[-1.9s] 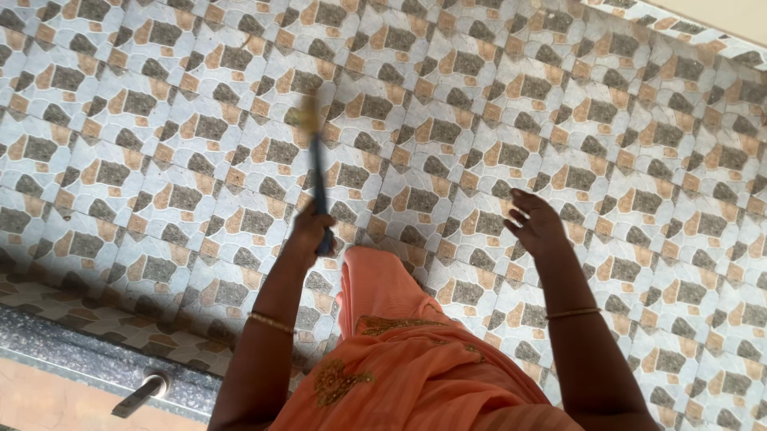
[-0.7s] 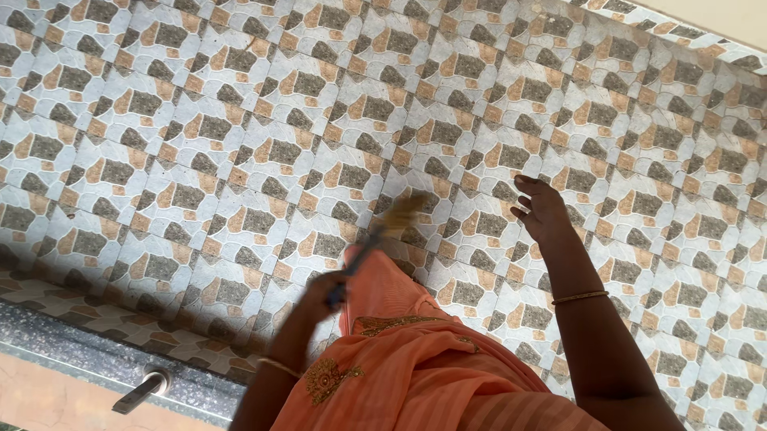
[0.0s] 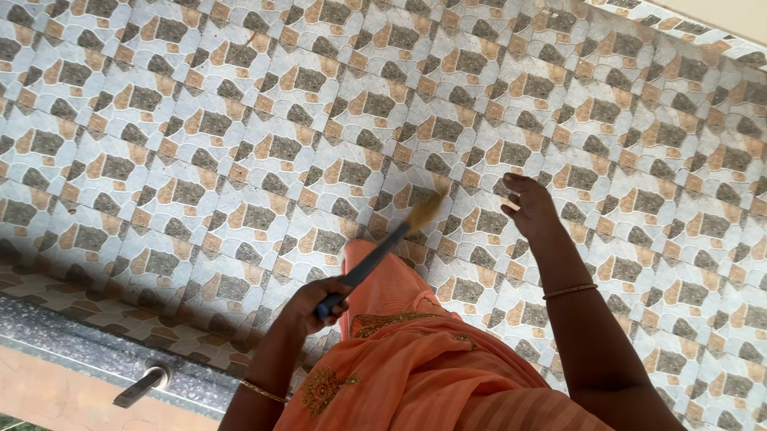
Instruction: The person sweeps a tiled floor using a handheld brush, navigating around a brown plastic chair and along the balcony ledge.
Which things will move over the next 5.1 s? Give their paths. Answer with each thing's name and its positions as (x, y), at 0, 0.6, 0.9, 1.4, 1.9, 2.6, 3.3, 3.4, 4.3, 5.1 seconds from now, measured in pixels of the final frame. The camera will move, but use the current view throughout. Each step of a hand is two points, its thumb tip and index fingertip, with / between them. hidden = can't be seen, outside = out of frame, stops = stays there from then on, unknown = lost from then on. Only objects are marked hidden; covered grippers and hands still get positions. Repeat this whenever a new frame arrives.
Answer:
straw hand broom with blue handle: (387, 244) (233, 134) (365, 142) (502, 146) (374, 195) (442, 188) (425, 176) (391, 184) (465, 137) (522, 98)
left hand: (344, 288)/(349, 281) (260, 209)/(260, 199) (376, 195)/(391, 206) (323, 198)/(332, 190) (302, 201)/(316, 192) (286, 200)/(297, 198) (271, 194)/(280, 180) (272, 187)/(282, 172) (326, 129)/(318, 116) (348, 97)/(337, 92)
right hand: (508, 180)/(506, 175) (456, 190)/(451, 180) (404, 194)/(388, 210) (495, 182)/(493, 183) (421, 219)/(424, 223) (449, 214)/(452, 216) (434, 213)/(439, 213) (426, 215)/(429, 214) (464, 148)/(465, 151) (512, 118)/(515, 120)

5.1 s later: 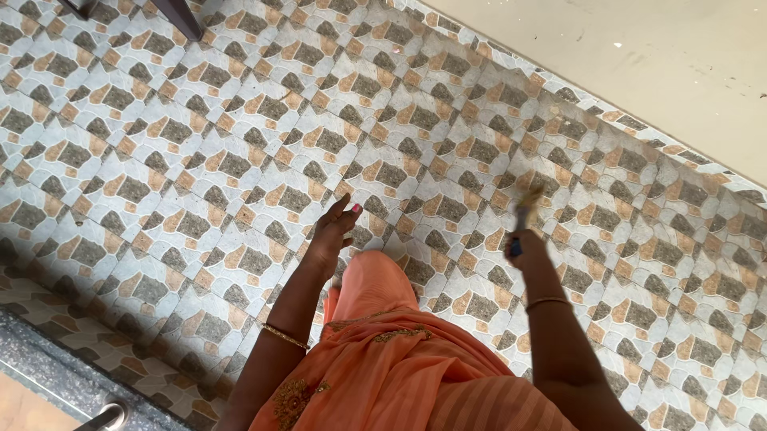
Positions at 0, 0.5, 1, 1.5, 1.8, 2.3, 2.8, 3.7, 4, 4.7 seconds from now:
straw hand broom with blue handle: (521, 218) (454, 171) (425, 218) (499, 196) (439, 234) (487, 176) (416, 211) (438, 183) (537, 153) (506, 129)
left hand: (356, 210)/(348, 196) (360, 208)/(354, 195) (341, 213)/(334, 205) (327, 221)/(322, 211) (332, 223)/(328, 212) (335, 225)/(330, 214) (343, 222)/(338, 211) (362, 201)/(362, 193) (376, 198)/(375, 188) (401, 135)/(402, 134)
right hand: (510, 234)/(512, 236) (499, 232)/(496, 230) (441, 256)/(441, 257) (497, 230)/(501, 233) (442, 261)/(444, 267) (501, 226)/(502, 225) (456, 247)/(457, 248) (501, 225)/(499, 229) (544, 206)/(544, 206) (551, 192)/(550, 195)

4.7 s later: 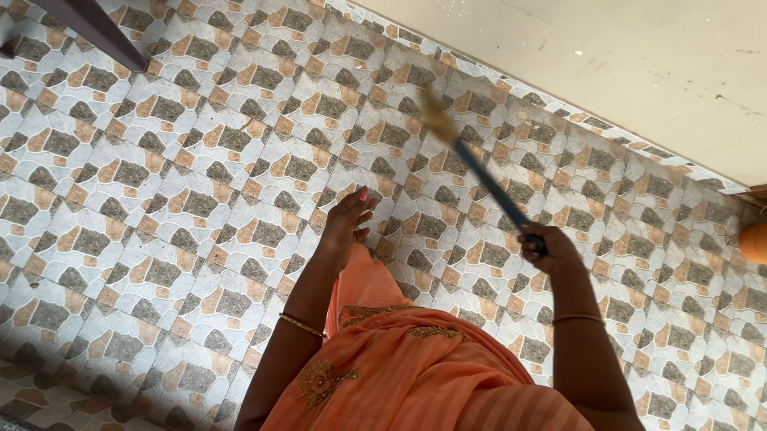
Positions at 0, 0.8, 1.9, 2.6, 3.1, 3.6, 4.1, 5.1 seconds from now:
straw hand broom with blue handle: (475, 165) (419, 164) (507, 165) (443, 158) (427, 223) (487, 164) (382, 219) (381, 130)
left hand: (365, 199)/(366, 191) (358, 194)/(359, 187) (359, 197)/(359, 191) (350, 194)/(352, 190) (358, 195)/(361, 190) (358, 198)/(360, 194) (366, 201)/(371, 200) (357, 154)/(362, 154)
right hand: (525, 230)/(524, 231) (486, 216)/(480, 214) (512, 213)/(513, 213) (488, 219)/(484, 215) (443, 262)/(443, 260) (493, 226)/(495, 214) (438, 251)/(435, 252) (447, 207)/(446, 210)

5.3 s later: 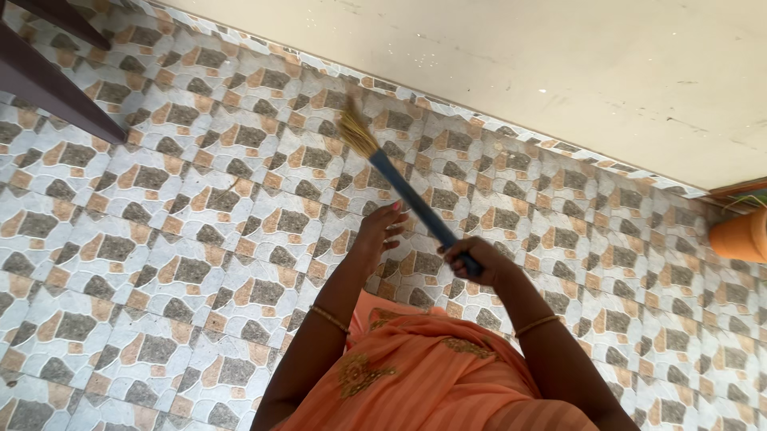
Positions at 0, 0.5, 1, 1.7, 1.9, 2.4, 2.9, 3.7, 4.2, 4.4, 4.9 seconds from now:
straw hand broom with blue handle: (399, 183) (528, 210) (430, 159) (428, 167) (465, 144) (464, 172) (534, 158) (525, 145) (462, 129) (523, 146) (516, 113)
left hand: (396, 210)/(399, 208) (379, 179)/(378, 181) (392, 154)/(391, 161) (396, 161)/(395, 167) (396, 156)/(394, 163) (399, 156)/(398, 162) (411, 150)/(405, 158) (395, 156)/(390, 163) (393, 148)/(389, 154) (394, 131)/(393, 137) (382, 131)/(381, 140)
right hand: (451, 253)/(447, 256) (518, 217)/(522, 224) (468, 203)/(465, 198) (468, 200)/(464, 197) (492, 185)/(488, 187) (481, 210)/(484, 212) (533, 187)/(538, 190) (515, 167)/(522, 168) (503, 167)/(499, 162) (548, 170)/(553, 174) (503, 144)/(502, 150)

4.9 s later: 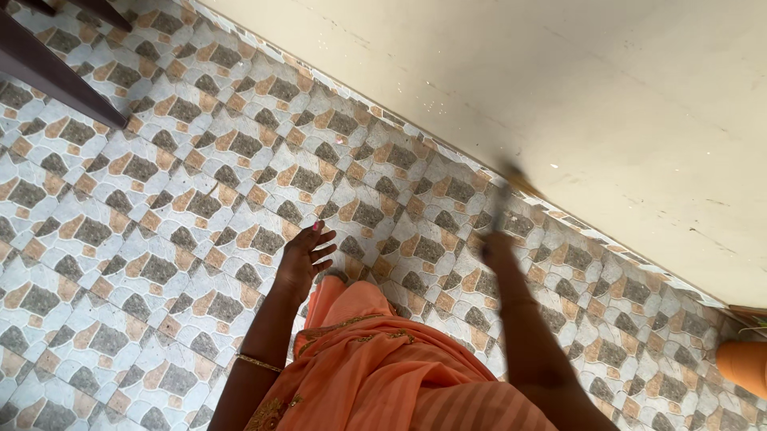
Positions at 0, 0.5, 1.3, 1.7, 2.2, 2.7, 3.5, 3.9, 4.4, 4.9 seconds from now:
straw hand broom with blue handle: (501, 206) (399, 180) (419, 193) (406, 193) (414, 198) (394, 195) (404, 199) (313, 221) (294, 261) (196, 279)
left hand: (316, 225)/(325, 224) (284, 233)/(297, 230) (283, 238)/(294, 233) (274, 243)/(287, 241) (274, 240)/(287, 237) (272, 236)/(285, 235) (272, 245)/(285, 242) (330, 254)/(336, 261) (301, 319)/(291, 316) (239, 328)/(222, 335)
right hand: (479, 236)/(478, 241) (431, 236)/(435, 223) (446, 228)/(449, 223) (420, 224)/(424, 228) (422, 234)/(427, 236) (426, 243)/(429, 232) (417, 244)/(421, 231) (361, 255)/(359, 260) (357, 228)/(352, 228) (383, 214)/(375, 213)

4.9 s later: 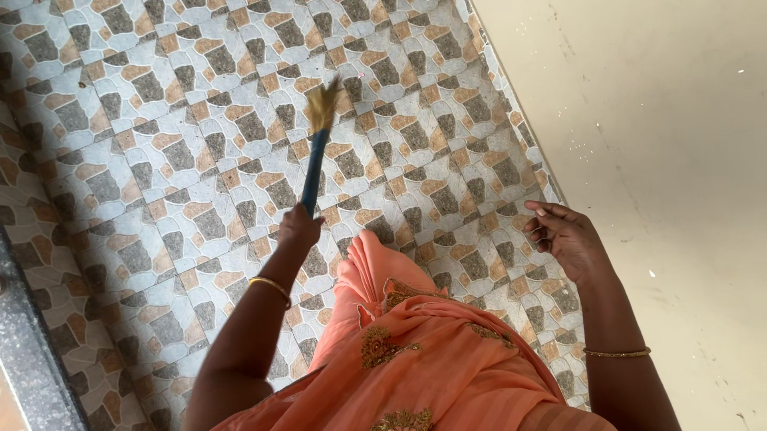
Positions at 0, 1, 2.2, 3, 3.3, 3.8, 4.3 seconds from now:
straw hand broom with blue handle: (316, 156) (379, 198) (322, 143) (356, 116) (407, 158) (389, 114) (377, 86)
left hand: (322, 220)/(304, 215) (339, 240)/(340, 242) (317, 194)/(311, 196) (334, 165)/(331, 167) (379, 182)/(369, 192) (355, 156)/(357, 156) (384, 131)/(376, 140)
right hand: (540, 213)/(527, 206) (544, 207)/(536, 202) (582, 209)/(580, 199) (580, 205)/(581, 198) (567, 191)/(571, 182) (568, 208)/(572, 202) (558, 181)/(561, 175)

